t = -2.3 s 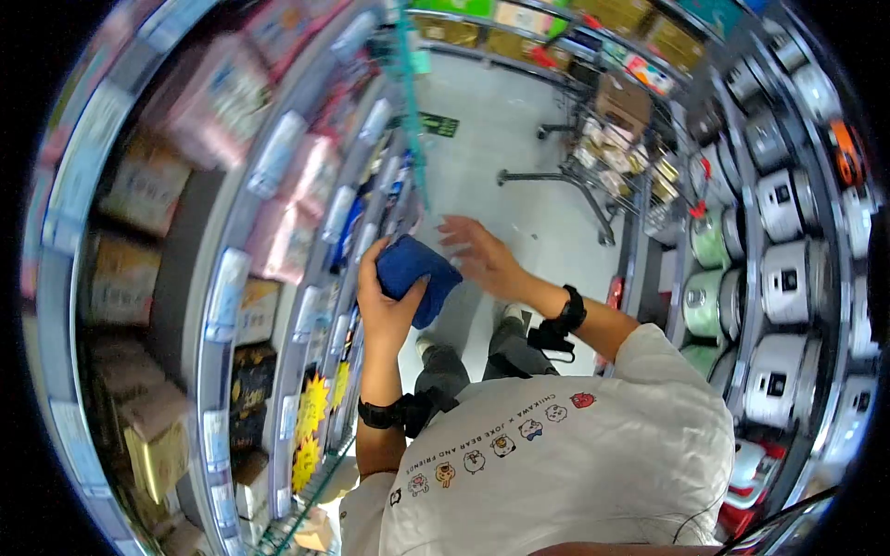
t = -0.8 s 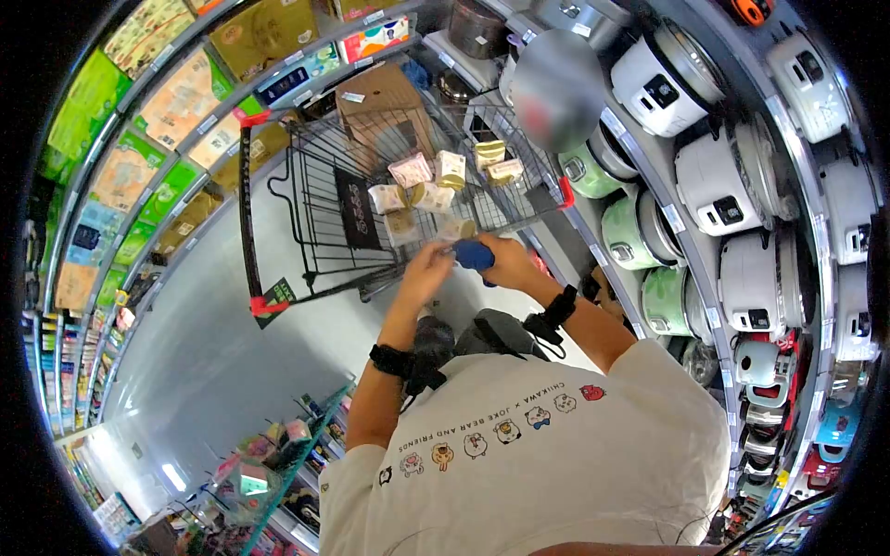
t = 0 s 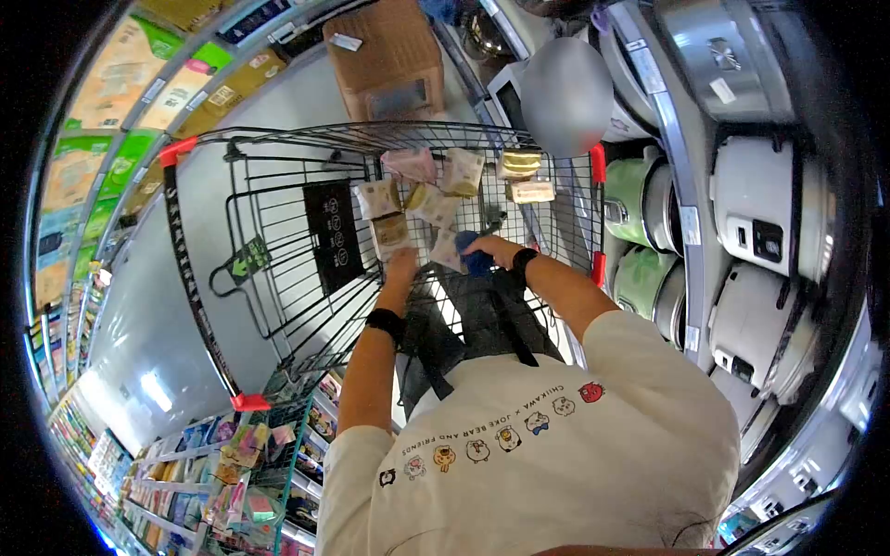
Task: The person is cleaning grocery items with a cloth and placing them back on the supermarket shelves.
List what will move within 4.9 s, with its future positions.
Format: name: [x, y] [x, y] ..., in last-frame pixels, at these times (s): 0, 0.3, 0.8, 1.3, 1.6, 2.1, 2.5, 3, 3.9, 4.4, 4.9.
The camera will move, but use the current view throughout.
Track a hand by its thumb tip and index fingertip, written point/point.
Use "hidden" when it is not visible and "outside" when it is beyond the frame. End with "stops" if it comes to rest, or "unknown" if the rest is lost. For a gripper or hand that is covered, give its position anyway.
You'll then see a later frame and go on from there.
blue cleaning cloth: [474, 253] [468, 243] [462, 241] [461, 261] [521, 429] [587, 532] [562, 554] outside outside outside outside
gold and white sanitary pad pack: [446, 249] [446, 249] [441, 252] [414, 264] [444, 436] [548, 501] [524, 542] outside outside outside outside
left hand: [412, 247]/[412, 250] [415, 243]/[418, 247] [441, 271]/[436, 269] [415, 303]/[397, 283] [427, 464]/[402, 457] [520, 534]/[549, 501] [535, 552]/[515, 547] outside outside outside outside
right hand: [464, 250]/[465, 251] [465, 242]/[462, 244] [458, 241]/[454, 242] [471, 271]/[454, 259] [533, 448]/[505, 401] [577, 532]/[594, 533] [567, 542]/outside outside outside outside outside

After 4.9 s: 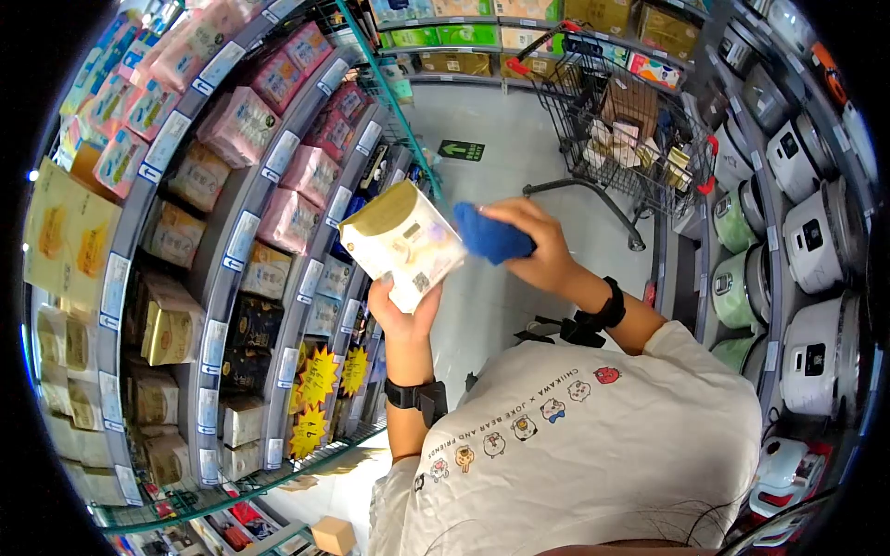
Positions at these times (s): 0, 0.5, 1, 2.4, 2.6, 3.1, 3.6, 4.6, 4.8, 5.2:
blue cleaning cloth: [491, 234] [491, 244] [495, 231] [503, 317] [500, 319] [488, 334] [448, 403] [474, 356] [465, 357] [366, 394]
gold and white sanitary pad pack: [403, 245] [417, 245] [417, 248] [483, 261] [478, 267] [455, 290] [409, 364] [433, 334] [420, 339] [326, 391]
left hand: [386, 277]/[401, 223] [403, 261]/[412, 225] [366, 254]/[420, 209] [448, 275]/[443, 227] [449, 280]/[437, 227] [426, 310]/[404, 256] [382, 386]/[363, 330] [437, 370]/[413, 360] [420, 375]/[395, 360] [324, 432]/[300, 418]
right hand: [507, 252]/[483, 212] [511, 257]/[479, 225] [501, 240]/[479, 204] [523, 235]/[491, 251] [515, 252]/[491, 259] [493, 312]/[470, 283] [451, 353]/[430, 359] [465, 365]/[449, 343] [453, 366]/[439, 341] [355, 402]/[342, 371]

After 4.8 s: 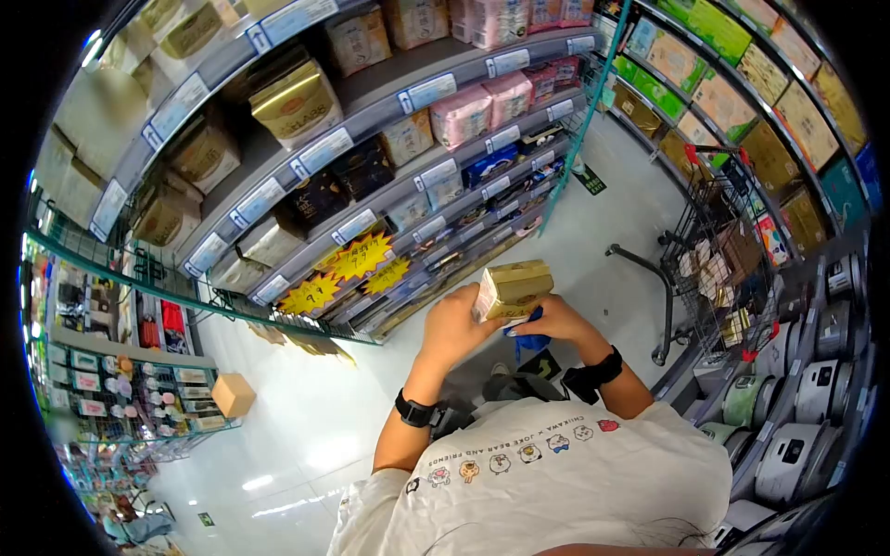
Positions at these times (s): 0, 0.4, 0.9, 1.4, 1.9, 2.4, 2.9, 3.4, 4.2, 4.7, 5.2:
blue cleaning cloth: [528, 334] [431, 302] [271, 276] [220, 214] [226, 169] [223, 181] [306, 256] [565, 360] [713, 371] [746, 299] [771, 319]
gold and white sanitary pad pack: [512, 292] [400, 273] [254, 234] [209, 177] [202, 178] [204, 177] [204, 177] [204, 177] hidden hidden hidden
left hand: [500, 321]/[487, 293] [374, 306]/[360, 277] [242, 273]/[212, 243] [198, 220]/[176, 206] [214, 215]/[185, 193] [219, 233]/[208, 215] [313, 285]/[317, 256] [562, 373]/[570, 345] [712, 376]/[708, 371] [745, 302]/[741, 291] [774, 321]/[780, 312]
right hand: [516, 333]/[515, 306] [417, 301]/[424, 267] [266, 273]/[264, 233] [217, 209]/[210, 180] [212, 197]/[207, 176] [223, 208]/[204, 197] [315, 289]/[287, 268] [544, 383]/[591, 348] [706, 372]/[734, 366] [739, 309]/[763, 300] [777, 325]/[770, 315]

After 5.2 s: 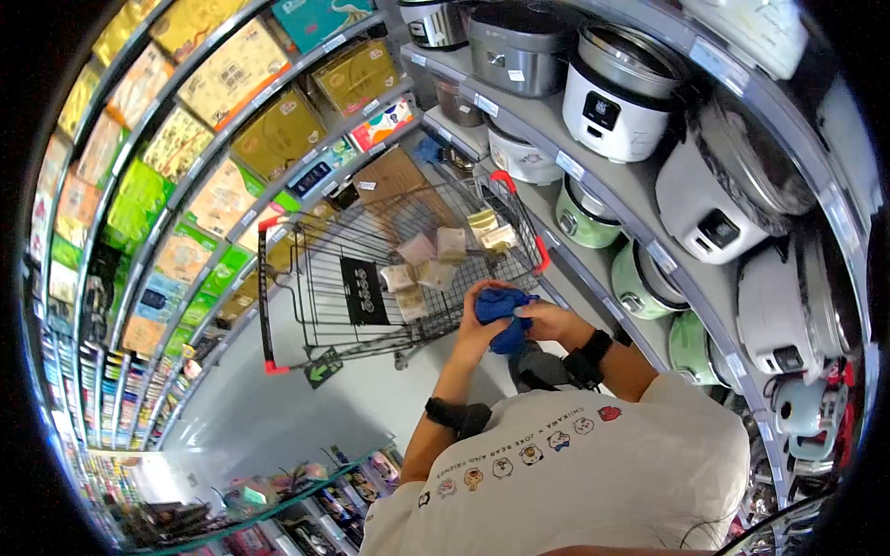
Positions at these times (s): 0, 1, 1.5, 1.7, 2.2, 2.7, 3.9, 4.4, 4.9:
blue cleaning cloth: [502, 317] [488, 231] [481, 225] [482, 227] [461, 197] [467, 195] [336, 526] [350, 454] [334, 414]
gold and white sanitary pad pack: [498, 238] hidden hidden hidden [439, 214] [400, 187] [355, 545] [337, 501] [351, 452]
left hand: [507, 317]/[490, 281] [466, 229]/[465, 231] [462, 218]/[467, 225] [461, 217]/[468, 223] [437, 210]/[430, 197] [427, 216]/[432, 173] outside/[324, 535] [313, 521]/[309, 492] [321, 478]/[324, 451]
right hand: [513, 307]/[493, 296] [475, 224]/[492, 225] [473, 225]/[484, 217] [472, 223]/[485, 222] [455, 193]/[454, 193] [475, 181]/[446, 180] [332, 532]/[311, 508] [359, 493]/[323, 463] [331, 437]/[324, 423]

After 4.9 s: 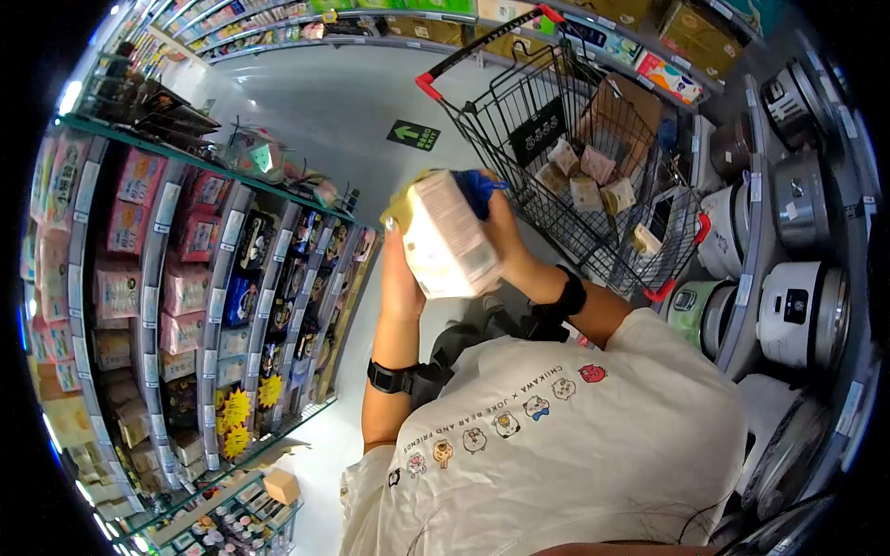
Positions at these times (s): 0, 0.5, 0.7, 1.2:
blue cleaning cloth: [477, 192] [442, 209] [373, 264] [270, 429]
gold and white sanitary pad pack: [442, 234] [415, 267] [366, 313] [269, 431]
left hand: [389, 221]/[418, 202] [386, 247]/[419, 234] [336, 298]/[371, 279] [259, 443]/[267, 425]
right hand: [449, 203]/[453, 185] [432, 228]/[452, 186] [371, 284]/[379, 241] [277, 423]/[245, 418]

